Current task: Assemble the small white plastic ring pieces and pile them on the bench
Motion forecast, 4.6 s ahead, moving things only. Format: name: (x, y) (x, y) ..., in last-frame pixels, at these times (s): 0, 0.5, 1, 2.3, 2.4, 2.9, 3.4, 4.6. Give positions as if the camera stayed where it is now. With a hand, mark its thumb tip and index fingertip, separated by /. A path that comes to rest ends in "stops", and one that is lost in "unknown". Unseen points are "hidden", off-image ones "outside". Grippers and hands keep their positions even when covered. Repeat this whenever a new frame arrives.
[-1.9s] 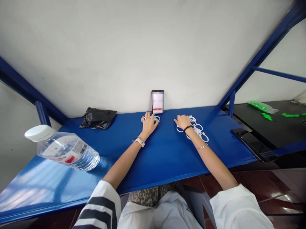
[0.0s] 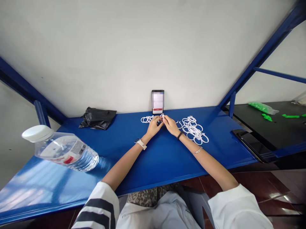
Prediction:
left hand: (164, 122)/(164, 122) (161, 116)/(161, 119) (162, 118)/(160, 125) (164, 122)/(161, 127) (163, 123)/(161, 127) (163, 122)/(161, 122) (164, 122)/(161, 118) (164, 120)/(162, 118)
right hand: (163, 118)/(161, 119) (165, 117)/(162, 120) (165, 118)/(164, 123) (164, 122)/(165, 126) (164, 122)/(165, 126) (162, 122)/(163, 123) (161, 121)/(162, 119) (160, 122)/(162, 119)

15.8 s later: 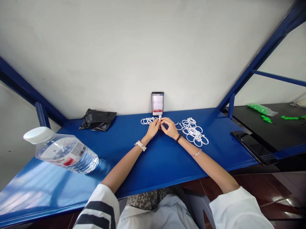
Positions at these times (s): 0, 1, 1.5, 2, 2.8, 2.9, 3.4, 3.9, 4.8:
left hand: (161, 119)/(161, 124) (161, 120)/(163, 121) (164, 125)/(163, 122) (163, 127)/(163, 123) (165, 125)/(163, 120) (165, 125)/(163, 120) (166, 124)/(163, 121) (167, 125)/(163, 123) (165, 122)/(163, 121)
right hand: (161, 125)/(161, 126) (162, 125)/(161, 123) (167, 118)/(165, 117) (164, 119)/(163, 120) stops

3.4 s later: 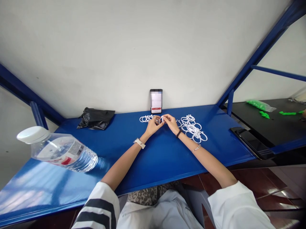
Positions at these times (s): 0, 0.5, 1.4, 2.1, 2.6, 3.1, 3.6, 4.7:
left hand: (165, 122)/(162, 119) (165, 122)/(162, 121) (163, 119)/(161, 119) (158, 115)/(158, 122) (160, 117)/(159, 123) (162, 120)/(157, 127) (162, 120)/(157, 126) (166, 122)/(165, 120)
right hand: (163, 117)/(162, 117) (163, 117)/(162, 119) (163, 117)/(163, 119) (160, 119)/(162, 121) (163, 116)/(164, 121) (163, 120)/(165, 124) (162, 121)/(164, 124) (161, 119)/(162, 121)

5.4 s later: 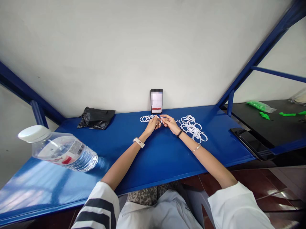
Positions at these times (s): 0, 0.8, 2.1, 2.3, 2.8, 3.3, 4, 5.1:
left hand: (158, 113)/(161, 121) (163, 117)/(162, 122) (164, 119)/(162, 119) (164, 119)/(162, 119) (163, 117)/(162, 122) (164, 118)/(161, 121) (166, 125)/(162, 122) (166, 124)/(160, 123)

